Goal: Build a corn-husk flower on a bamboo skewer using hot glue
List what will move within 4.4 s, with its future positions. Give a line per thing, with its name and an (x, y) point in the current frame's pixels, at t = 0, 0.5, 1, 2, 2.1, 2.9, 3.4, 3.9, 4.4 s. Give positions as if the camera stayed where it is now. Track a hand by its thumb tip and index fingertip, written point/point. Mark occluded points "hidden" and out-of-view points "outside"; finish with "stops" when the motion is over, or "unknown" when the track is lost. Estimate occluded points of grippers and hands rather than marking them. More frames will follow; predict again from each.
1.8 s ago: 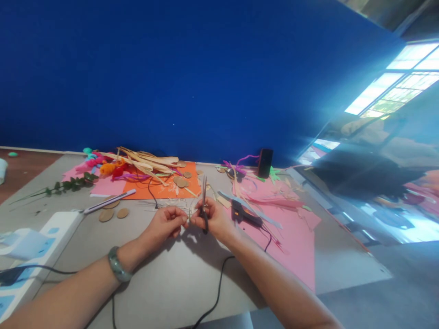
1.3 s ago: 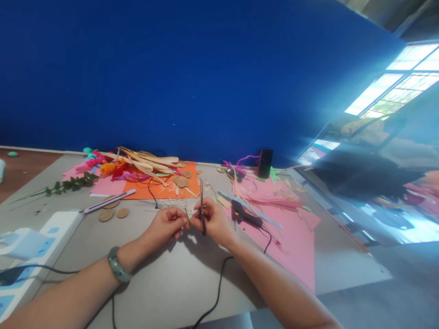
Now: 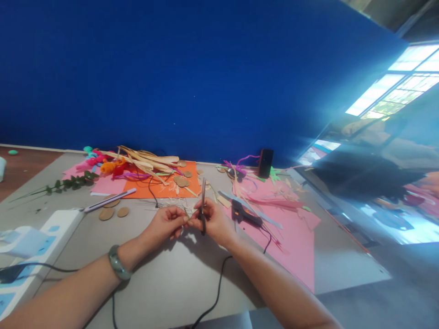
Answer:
left hand: (189, 217)/(185, 221) (188, 216)/(183, 222) (188, 214)/(184, 224) (186, 212)/(183, 217) (186, 211)/(183, 218) (177, 200)/(176, 207) (190, 218)/(187, 221) (188, 216)/(185, 223) (187, 214)/(183, 222)

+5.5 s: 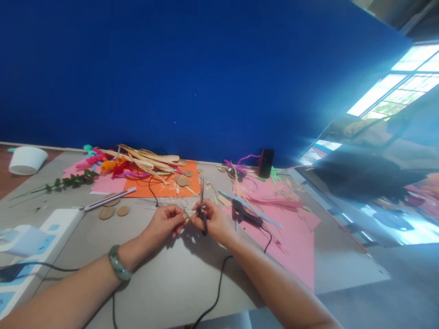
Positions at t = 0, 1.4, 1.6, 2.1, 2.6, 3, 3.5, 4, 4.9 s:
black-handled scissors: (202, 207) (198, 208) (196, 212) stops
small corn-husk piece: (188, 218) (178, 203) stops
left hand: (188, 215)/(184, 221) (179, 202)/(175, 207) (178, 203)/(174, 205) (180, 205)/(176, 206) stops
right hand: (191, 220)/(195, 211) (204, 218)/(196, 212) (195, 225)/(196, 214) (191, 229)/(194, 217) (191, 229)/(194, 219) (191, 230)/(194, 218) (191, 230)/(194, 218) (193, 228)/(195, 217) (195, 224)/(197, 218)

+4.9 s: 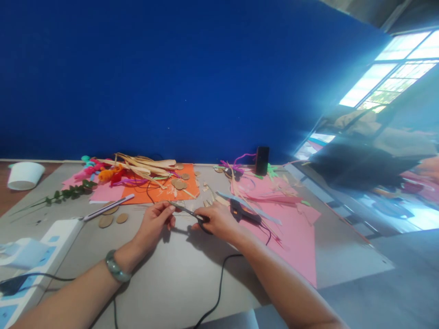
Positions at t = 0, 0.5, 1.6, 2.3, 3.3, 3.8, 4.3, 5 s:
black-handled scissors: (192, 215) (191, 215) (192, 214) (190, 215) (199, 204) (214, 195) (217, 194) (218, 193)
right hand: (192, 226)/(195, 220) (190, 227)/(194, 219) (192, 224)/(198, 220) (190, 228)/(195, 222) (196, 212)/(199, 209) (218, 202)/(219, 190) (222, 199)/(220, 192) (228, 189)/(225, 189)

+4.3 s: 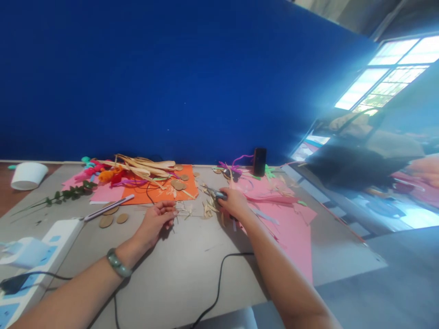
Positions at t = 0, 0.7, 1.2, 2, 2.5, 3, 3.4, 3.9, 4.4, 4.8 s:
small corn-husk piece: (176, 210) (174, 207) (169, 204) (164, 201) (175, 207) (184, 213) (182, 210) (184, 212) stops
left hand: (178, 212)/(174, 205) (174, 205)/(175, 205) (170, 202)/(169, 205) (165, 199)/(166, 199) (181, 211)/(178, 200) (185, 214)/(181, 219) (181, 209)/(177, 219) (184, 213)/(181, 222) (186, 217)/(181, 223) (185, 216)/(177, 221)
right hand: (221, 199)/(219, 193) (227, 190)/(223, 190) (225, 194)/(224, 192) (188, 212)/(190, 212) (179, 209)/(177, 210) (189, 197)/(195, 205) (184, 208)/(182, 200) (182, 207)/(187, 212) (184, 205)/(191, 210) (187, 200)/(194, 206)

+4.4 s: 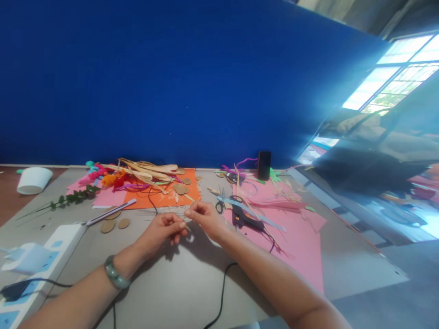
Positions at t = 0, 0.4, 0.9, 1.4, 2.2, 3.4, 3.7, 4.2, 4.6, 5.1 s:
small corn-husk piece: (186, 219) (185, 222) (183, 220) (186, 219) (185, 221) (174, 212) (187, 220) (181, 214) (182, 218) (182, 219)
left hand: (187, 223)/(182, 229) (186, 223)/(178, 228) (185, 219)/(184, 228) (184, 217)/(187, 222) (185, 221)/(180, 227) (172, 205)/(177, 213) (186, 223)/(184, 227) (179, 216)/(177, 219) (181, 216)/(181, 218) (184, 218)/(182, 223)
right hand: (185, 211)/(193, 217) (189, 207)/(195, 212) (182, 220)/(182, 218) (195, 198)/(201, 205) (188, 208)/(195, 214) (187, 208)/(194, 214) (185, 212)/(191, 217) (186, 211)/(189, 216) (184, 219)/(184, 224) (182, 218)/(185, 221)

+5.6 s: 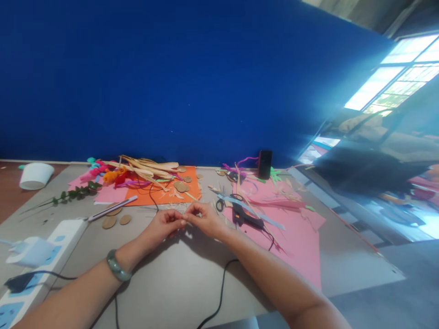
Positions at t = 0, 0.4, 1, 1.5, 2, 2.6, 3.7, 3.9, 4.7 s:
left hand: (188, 221)/(183, 224) (185, 222)/(184, 225) (185, 217)/(182, 220) (184, 217)/(182, 217) (182, 214)/(180, 217) (183, 214)/(180, 218) (182, 213)/(179, 218) (182, 213)/(179, 219) (180, 211)/(177, 215)
right hand: (182, 216)/(188, 219) (183, 217)/(190, 220) (185, 212)/(189, 217) (184, 214)/(189, 219) (184, 213)/(187, 218) (185, 216)/(186, 218) (184, 216)/(184, 219) (185, 216)/(186, 220) (193, 204)/(188, 213)

